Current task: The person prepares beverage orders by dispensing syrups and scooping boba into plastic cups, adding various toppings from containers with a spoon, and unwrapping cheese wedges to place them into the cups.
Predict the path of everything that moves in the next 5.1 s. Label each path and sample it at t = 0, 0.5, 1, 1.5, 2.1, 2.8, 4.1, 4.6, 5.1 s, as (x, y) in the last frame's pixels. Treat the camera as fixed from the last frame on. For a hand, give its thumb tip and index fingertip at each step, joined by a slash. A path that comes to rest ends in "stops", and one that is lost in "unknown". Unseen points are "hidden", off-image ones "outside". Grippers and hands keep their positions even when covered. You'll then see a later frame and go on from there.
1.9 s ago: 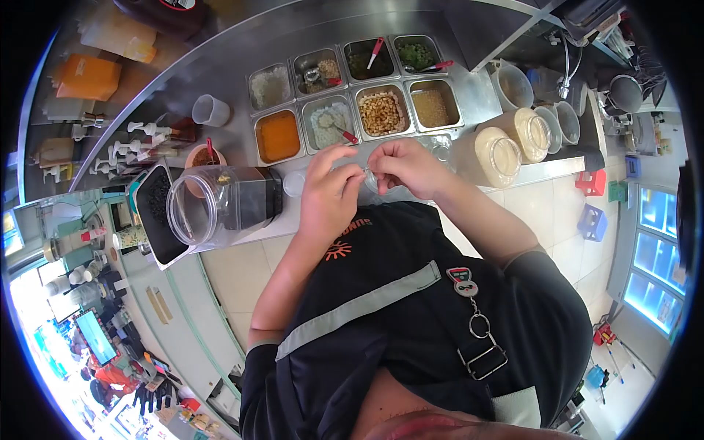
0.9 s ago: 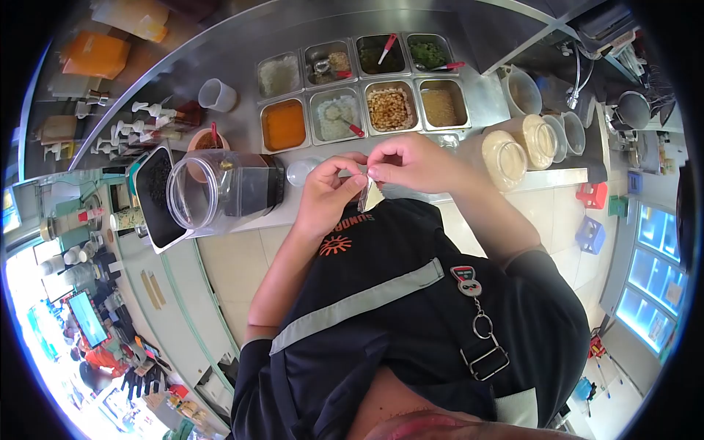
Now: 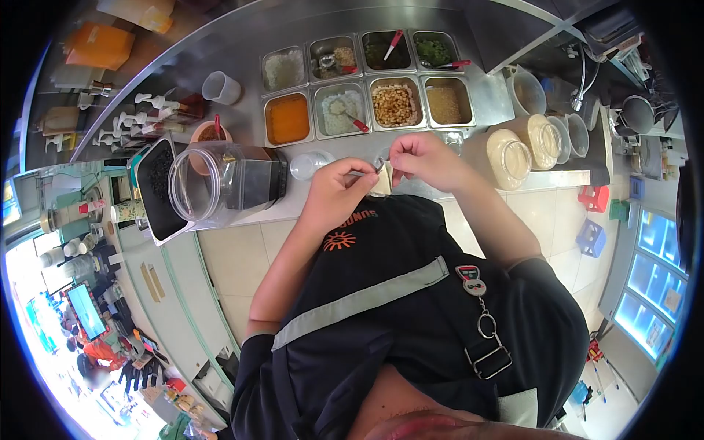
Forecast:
foil-wrapped cheese wedge: (381, 179) (379, 179) (416, 161) (480, 133) (447, 116) (375, 211) (365, 211) (373, 211) (379, 209)
clear plastic cup with label: (384, 161) (384, 161) (384, 161) (372, 159) (359, 166) (380, 211) (372, 203) (382, 204) (386, 201)
left hand: (371, 176)/(373, 172) (365, 166)/(371, 171) (369, 177)/(361, 147) (359, 164)/(375, 147) (333, 170)/(359, 150) (362, 227)/(377, 197) (339, 233)/(355, 185) (348, 232)/(364, 183) (352, 230)/(367, 183)
right hand: (391, 161)/(395, 168) (392, 159)/(391, 165) (428, 149)/(427, 151) (496, 128)/(491, 127) (468, 110)/(463, 110) (396, 219)/(389, 216) outside unknown

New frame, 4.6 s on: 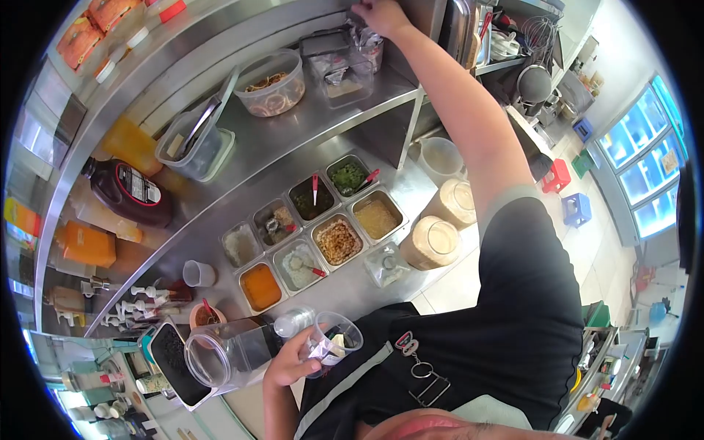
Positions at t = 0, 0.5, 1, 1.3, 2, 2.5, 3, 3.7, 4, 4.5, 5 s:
foil-wrapped cheese wedge: (336, 344) (339, 341) (338, 337) (341, 337) (340, 336) (339, 335) (338, 336) (320, 337) (329, 353) (322, 359) hidden
clear plastic cup with label: (330, 342) (332, 339) (332, 336) (334, 336) (334, 336) (332, 333) (331, 333) (312, 336) (321, 347) (320, 358) (308, 368)
metal spoon: hidden hidden hidden hidden hidden hidden hidden (385, 194) (348, 328) (356, 338) hidden
left hand: (320, 366)/(324, 327) (322, 364)/(327, 326) (321, 359)/(327, 321) (323, 358)/(330, 322) (324, 360)/(329, 321) (321, 357)/(325, 319) (321, 358)/(327, 320) (308, 364)/(307, 319) (319, 374)/(315, 327) (327, 384)/(312, 339) (319, 384)/(295, 348)
right hand: (349, 13)/(357, 12) outside outside outside/(372, 0) (355, 2)/outside (355, 9)/(354, 5) (360, 18)/(366, 21) (401, 151)/(381, 158) (370, 324)/(356, 323) (380, 312)/(356, 320) (348, 329)/(340, 334)

